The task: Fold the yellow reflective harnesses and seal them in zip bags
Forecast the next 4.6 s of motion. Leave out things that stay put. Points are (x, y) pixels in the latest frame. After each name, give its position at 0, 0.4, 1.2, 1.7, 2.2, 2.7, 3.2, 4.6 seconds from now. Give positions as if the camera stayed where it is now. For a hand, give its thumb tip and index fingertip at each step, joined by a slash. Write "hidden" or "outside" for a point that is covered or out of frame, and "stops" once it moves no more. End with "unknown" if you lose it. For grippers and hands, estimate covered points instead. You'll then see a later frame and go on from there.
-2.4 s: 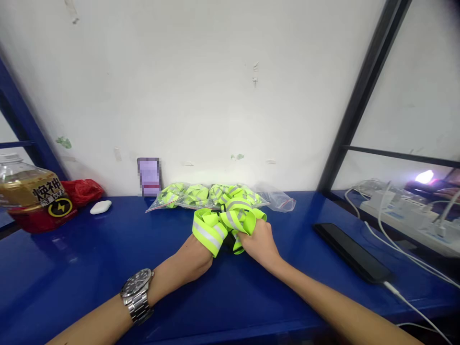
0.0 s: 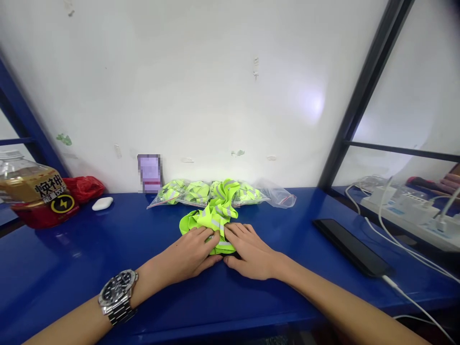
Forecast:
yellow reflective harness: (215, 220) (211, 219) (220, 221) (221, 224) (225, 224) (225, 224) (224, 222) (221, 228)
left hand: (219, 257)/(222, 238) (219, 250)/(217, 240) (213, 249)/(212, 244) (217, 244)/(217, 245) (215, 234)/(217, 236) (213, 233)/(217, 234) (214, 234)/(216, 238) (221, 224)/(207, 229)
right hand: (227, 257)/(223, 243) (231, 252)/(221, 234) (228, 244)/(225, 242) (229, 245)/(234, 245) (226, 238)/(230, 242) (227, 237)/(234, 230) (223, 259)/(225, 243) (232, 223)/(235, 214)

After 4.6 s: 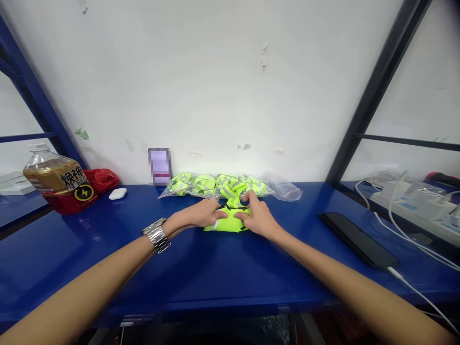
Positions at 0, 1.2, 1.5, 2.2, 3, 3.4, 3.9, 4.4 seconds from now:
left hand: (227, 214)/(215, 219) (230, 230)/(230, 207) (232, 227)/(229, 209) (227, 237)/(227, 215) (227, 210)/(221, 213) (220, 206)/(219, 199) (231, 230)/(224, 206) (222, 222)/(219, 214)
right hand: (238, 213)/(241, 205) (236, 212)/(241, 207) (238, 215)/(237, 215) (234, 230)/(231, 222) (233, 205)/(237, 213) (226, 202)/(228, 200) (227, 202)/(230, 208) (227, 225)/(225, 207)

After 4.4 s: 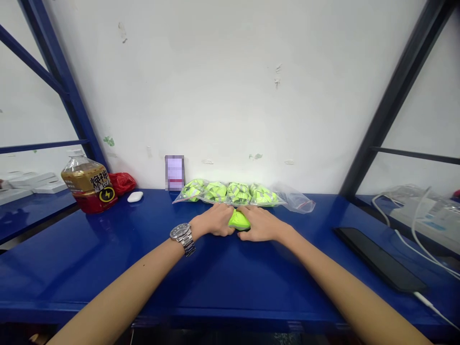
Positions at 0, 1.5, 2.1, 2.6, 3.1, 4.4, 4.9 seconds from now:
yellow reflective harness: (237, 219) (237, 209) (232, 217) (232, 219) (231, 218) (245, 208) (246, 209)
left hand: (233, 229)/(231, 221) (227, 185)/(229, 192) (224, 183)/(234, 180) (221, 185)/(235, 187) (221, 185)/(227, 191) (229, 191)/(234, 194) (225, 190)/(232, 196)
right hand: (239, 233)/(236, 214) (235, 212)/(235, 200) (232, 218)/(232, 206) (234, 219)/(232, 206) (234, 220)/(233, 205) (244, 209)/(243, 196) (243, 208)/(238, 195)

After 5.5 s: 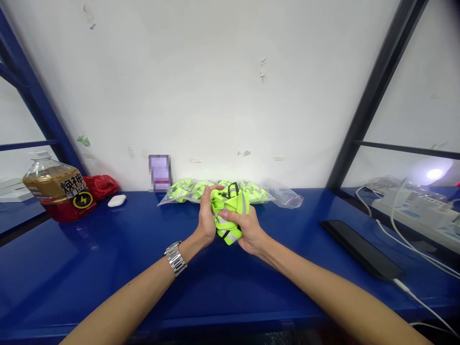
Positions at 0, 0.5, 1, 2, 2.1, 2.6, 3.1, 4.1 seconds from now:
yellow reflective harness: (230, 213) (231, 212) (232, 206) (236, 210) (237, 207) (247, 198) (238, 208) (238, 206)
left hand: (207, 185)/(223, 189) (209, 183)/(218, 174) (214, 189)/(222, 188) unknown
right hand: (221, 215)/(224, 198) (225, 212)/(224, 196) (226, 207)/(231, 193) (236, 212)/(228, 197) (235, 211)/(230, 196) (240, 194)/(246, 189) (235, 207)/(231, 195) (231, 212)/(232, 199)

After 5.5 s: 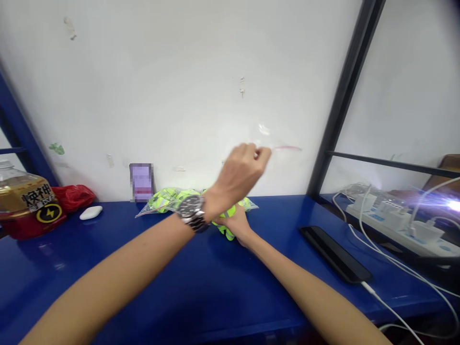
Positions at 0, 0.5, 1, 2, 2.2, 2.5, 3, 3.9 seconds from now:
yellow reflective harness: hidden (231, 214) (230, 205) (229, 210) (220, 220) (214, 237) (216, 236) (208, 224)
clear plastic zip bag: (273, 146) (192, 230) (195, 237) (184, 225) (183, 224) (174, 225) (175, 224) (183, 203)
left hand: (250, 161)/(258, 160) (193, 260)/(195, 239) (194, 251)/(211, 220) (187, 239)/(193, 212) (194, 238)/(198, 208) (199, 240)/(200, 211) (196, 240)/(197, 202) (202, 246)/(206, 210)

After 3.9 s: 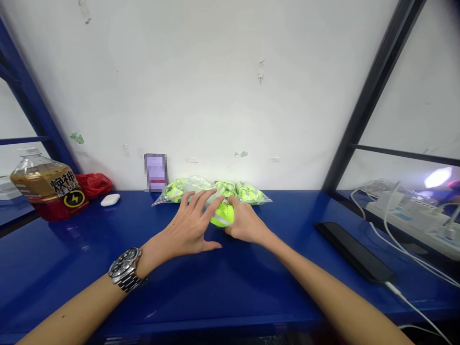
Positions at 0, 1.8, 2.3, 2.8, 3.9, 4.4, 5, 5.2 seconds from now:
yellow reflective harness: (224, 215) (237, 212) (236, 213) (237, 213) (234, 218) (238, 225) (230, 235) (230, 240)
clear plastic zip bag: (201, 193) (228, 176) (227, 179) (219, 184) (209, 191) (204, 204) (193, 211) (193, 214)
left hand: (218, 235)/(222, 201) (223, 212)/(223, 213) (218, 211)/(219, 216) (220, 216)/(219, 222) (222, 220)/(220, 226) (218, 232)/(235, 207) (222, 230)/(235, 213) (225, 235)/(239, 216)
right hand: (227, 230)/(225, 205) (235, 203)/(231, 200) (234, 204)/(228, 203) (229, 207)/(233, 196) (225, 218)/(234, 207) (228, 229)/(227, 208) (223, 229)/(218, 218) (228, 224)/(223, 220)

